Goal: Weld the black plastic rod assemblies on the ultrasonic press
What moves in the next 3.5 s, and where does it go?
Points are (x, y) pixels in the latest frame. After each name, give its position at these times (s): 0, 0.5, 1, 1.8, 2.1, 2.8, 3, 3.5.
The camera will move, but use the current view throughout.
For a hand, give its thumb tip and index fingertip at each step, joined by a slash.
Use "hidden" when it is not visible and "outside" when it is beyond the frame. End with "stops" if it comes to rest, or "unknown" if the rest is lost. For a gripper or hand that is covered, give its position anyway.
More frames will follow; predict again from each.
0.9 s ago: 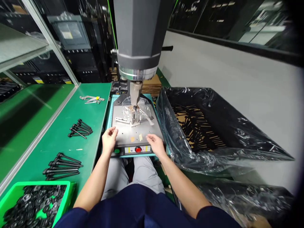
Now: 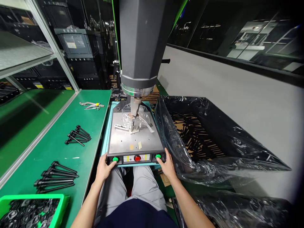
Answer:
clear plastic film: (137, 122) (137, 122) (137, 122) (138, 116) (139, 113) (136, 122) stops
black plastic rod assembly: (133, 123) (133, 123) (133, 123) (134, 121) (134, 121) (130, 139) (121, 142) (78, 148)
left hand: (115, 160)/(110, 153) (113, 152)/(108, 146) (127, 126)/(125, 125) (131, 117)/(128, 119) (131, 114)/(127, 116) (127, 144)/(125, 139) (123, 154)/(122, 154) (82, 146)/(81, 149)
right hand: (159, 157)/(164, 148) (159, 157)/(165, 148) (160, 155)/(164, 148) (135, 120)/(136, 114) (135, 114)/(134, 113) (129, 138)/(130, 132) (120, 138)/(121, 133) (120, 152)/(120, 149)

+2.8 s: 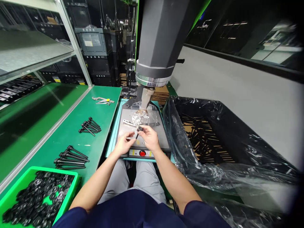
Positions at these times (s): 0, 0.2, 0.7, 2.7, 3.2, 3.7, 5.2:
black plastic rod assembly: (137, 134) (128, 136) (88, 137) hidden hidden hidden hidden
black threaded plastic rod: hidden hidden hidden (195, 135) (146, 150) (142, 152) (146, 143)
round black plastic cap: hidden hidden hidden hidden (137, 147) (139, 151) (144, 139)
left hand: (135, 137)/(133, 133) (130, 146)/(129, 146) (93, 136)/(92, 138) (75, 173)/(73, 165) (139, 152)/(137, 144) (139, 154)/(140, 149) (134, 133)/(132, 129)
right hand: (138, 131)/(138, 127) (130, 131)/(130, 126) (128, 144)/(128, 141) (191, 131)/(195, 138) (150, 155)/(146, 151) (146, 153)/(140, 151) (143, 142)/(141, 136)

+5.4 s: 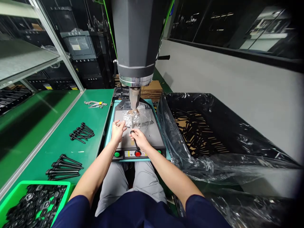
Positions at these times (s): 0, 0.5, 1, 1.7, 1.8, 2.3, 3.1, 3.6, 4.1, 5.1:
clear plastic film: (137, 118) (135, 112) (135, 112) (136, 114) (137, 114) (141, 116) (143, 113) (156, 102) (148, 108) (144, 115)
black threaded plastic rod: (135, 141) (133, 120) stops
round black plastic cap: (132, 132) (135, 114) stops
left hand: (125, 121)/(120, 121) (129, 114)/(126, 114) (128, 111)/(126, 111) (129, 112)/(127, 112) (128, 113)/(127, 112) (120, 122)/(118, 122) (131, 117)/(131, 111) (135, 112)/(136, 110) (134, 117)/(138, 111) (113, 147)/(106, 142)
right hand: (131, 133)/(131, 130) (135, 117)/(135, 112) (134, 112)/(134, 109) (137, 115)/(140, 109) (139, 117)/(142, 111) (147, 137)/(148, 136) (148, 116)/(146, 114) (159, 109)/(155, 105) (161, 116)/(157, 111) (161, 149)/(166, 140)

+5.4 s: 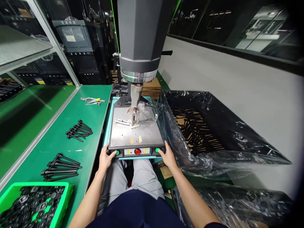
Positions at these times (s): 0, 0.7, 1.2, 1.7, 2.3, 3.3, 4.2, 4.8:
clear plastic film: (144, 113) (144, 113) (144, 113) (142, 113) (141, 113) (135, 116) (139, 117) (139, 117)
black threaded plastic rod: (133, 117) (133, 117) (133, 117) (133, 117) (134, 116) (135, 132) (105, 135) (79, 137)
round black plastic cap: (134, 110) (134, 110) (134, 110) (134, 110) (135, 111) (142, 123) (102, 130) (74, 132)
left hand: (116, 151)/(110, 143) (115, 144)/(109, 136) (126, 124)/(125, 123) (133, 113)/(125, 115) (132, 109)/(125, 111) (126, 119)/(122, 120) (107, 142)/(107, 141) (82, 139)/(80, 140)
right hand: (159, 149)/(164, 141) (159, 149)/(165, 142) (159, 149)/(164, 142) (149, 144)/(147, 139) (133, 120)/(129, 116) (141, 125)/(140, 122) (128, 137)/(127, 125) (132, 151)/(129, 145)

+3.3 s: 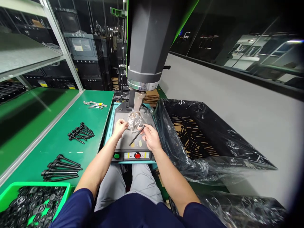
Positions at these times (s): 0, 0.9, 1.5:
black threaded plastic rod: (137, 136) (106, 138) (79, 140)
round black plastic cap: (143, 127) (104, 132) (76, 133)
left hand: (128, 123)/(125, 124) (109, 144)/(109, 143) (84, 141)/(81, 142)
right hand: (144, 128)/(142, 126) (131, 139)/(130, 128) (134, 153)/(131, 147)

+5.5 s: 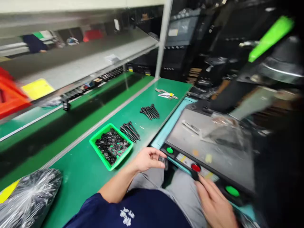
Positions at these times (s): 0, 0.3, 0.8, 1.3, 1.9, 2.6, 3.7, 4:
clear plastic film: (222, 132) (222, 132) (222, 132) (222, 132) (230, 129) (233, 126) (232, 131) (227, 131)
black threaded plastic rod: (196, 177) (192, 167) (207, 173) (216, 166) (208, 143) (224, 126) (221, 127) (220, 127)
round black plastic cap: (162, 160) (198, 163) (224, 173) (233, 164) (222, 130) (244, 117) (238, 118) (237, 119)
left hand: (165, 167)/(164, 157) (182, 166)/(184, 155) (196, 172)/(197, 162) (206, 163)/(205, 153) (225, 118)/(216, 119) (226, 113)/(219, 114) (224, 116)/(214, 117) (219, 115)/(211, 116)
right hand: (192, 180)/(188, 172) (192, 170)/(185, 163) (200, 173)/(192, 168) (207, 167)/(206, 157) (203, 129)/(203, 129) (228, 122)/(231, 118) (223, 130)/(227, 126) (216, 146)/(214, 143)

